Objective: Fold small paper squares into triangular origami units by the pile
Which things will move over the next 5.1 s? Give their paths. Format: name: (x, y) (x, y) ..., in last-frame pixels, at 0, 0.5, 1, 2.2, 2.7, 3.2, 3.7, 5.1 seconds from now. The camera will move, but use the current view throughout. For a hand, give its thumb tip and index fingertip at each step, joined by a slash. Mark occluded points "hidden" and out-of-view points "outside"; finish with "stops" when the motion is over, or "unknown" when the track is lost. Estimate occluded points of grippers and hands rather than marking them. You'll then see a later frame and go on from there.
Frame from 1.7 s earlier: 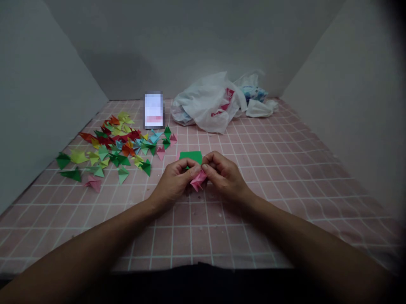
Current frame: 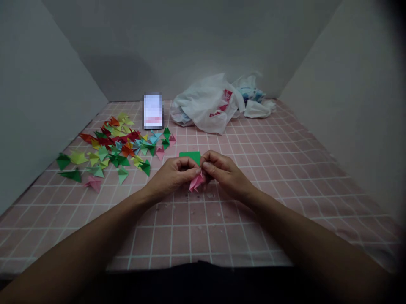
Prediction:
pink folded origami paper: (197, 182) (196, 182) (197, 184) (190, 169) (193, 171) (196, 173) (196, 174) (200, 171)
left hand: (203, 171)/(198, 176) (200, 173)/(199, 176) (200, 174)/(198, 176) (189, 159)/(186, 161) (193, 161)/(189, 163) (194, 161)/(191, 163) (196, 163)/(192, 164) (202, 166)/(198, 161)
right hand: (200, 164)/(204, 168) (198, 168)/(204, 174) (197, 170)/(203, 174) (191, 174)/(197, 177) (197, 175)/(201, 179) (196, 165)/(201, 169) (197, 162)/(201, 170) (198, 163)/(205, 167)

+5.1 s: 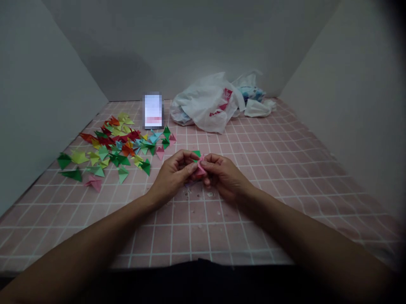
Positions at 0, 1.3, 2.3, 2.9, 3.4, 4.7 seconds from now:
pink folded origami paper: (200, 170) (195, 156) (200, 161) (203, 161) (204, 162) (200, 158)
left hand: (202, 165)/(198, 160) (190, 161)/(191, 161) (201, 165)/(199, 158) (197, 166)/(202, 166) (199, 167)/(202, 166) (197, 164)/(198, 164)
right hand: (198, 162)/(204, 166) (197, 167)/(201, 164) (203, 159)/(202, 163) (208, 156)/(206, 167) (205, 162)/(208, 169) (202, 166)/(203, 166)

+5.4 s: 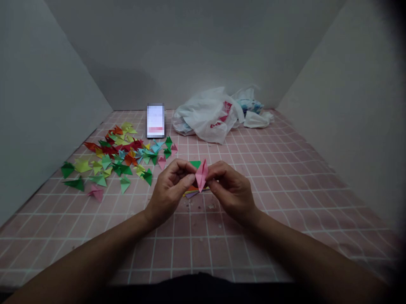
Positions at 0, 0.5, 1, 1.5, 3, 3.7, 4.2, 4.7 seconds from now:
left hand: (195, 176)/(195, 173) (204, 179)/(195, 173) (207, 180)/(198, 176) (207, 184)/(203, 171) (197, 175)/(197, 185) (199, 175)/(198, 176) stops
right hand: (206, 178)/(207, 184) (202, 175)/(206, 179) (205, 171)/(207, 173) (206, 169)/(212, 177) (200, 172)/(203, 180) (200, 174)/(203, 179) (204, 173)/(206, 181) (203, 174)/(207, 181)

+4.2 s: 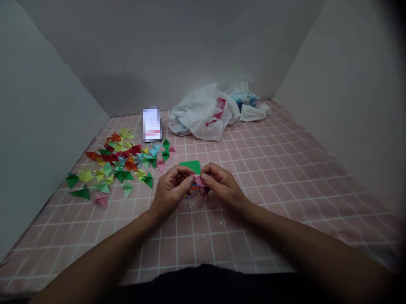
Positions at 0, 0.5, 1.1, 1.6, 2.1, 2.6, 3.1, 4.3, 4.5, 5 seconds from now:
left hand: (196, 178)/(193, 176) (194, 175)/(192, 177) (193, 175)/(188, 182) (197, 176)/(194, 178) (195, 175)/(192, 184) (195, 174)/(196, 178) (198, 178)/(196, 176) (198, 179)/(194, 183) (195, 177)/(192, 185) (193, 173)/(190, 181)

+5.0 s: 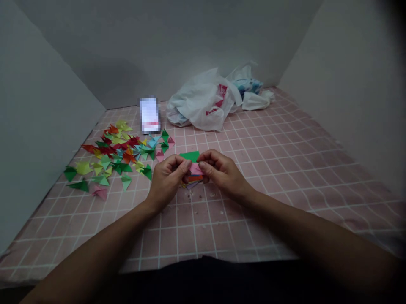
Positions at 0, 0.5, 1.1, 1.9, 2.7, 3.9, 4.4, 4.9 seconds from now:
pink folded origami paper: (195, 169) (194, 165) (201, 163) (197, 167) (199, 171) (190, 170) (192, 177) (195, 176)
right hand: (198, 165)/(200, 166) (197, 164)/(202, 171) (205, 156)/(210, 166) (199, 166)/(201, 171) (200, 159)/(207, 174) (191, 172)/(196, 179) (191, 174)/(198, 181) (192, 170)/(198, 178)

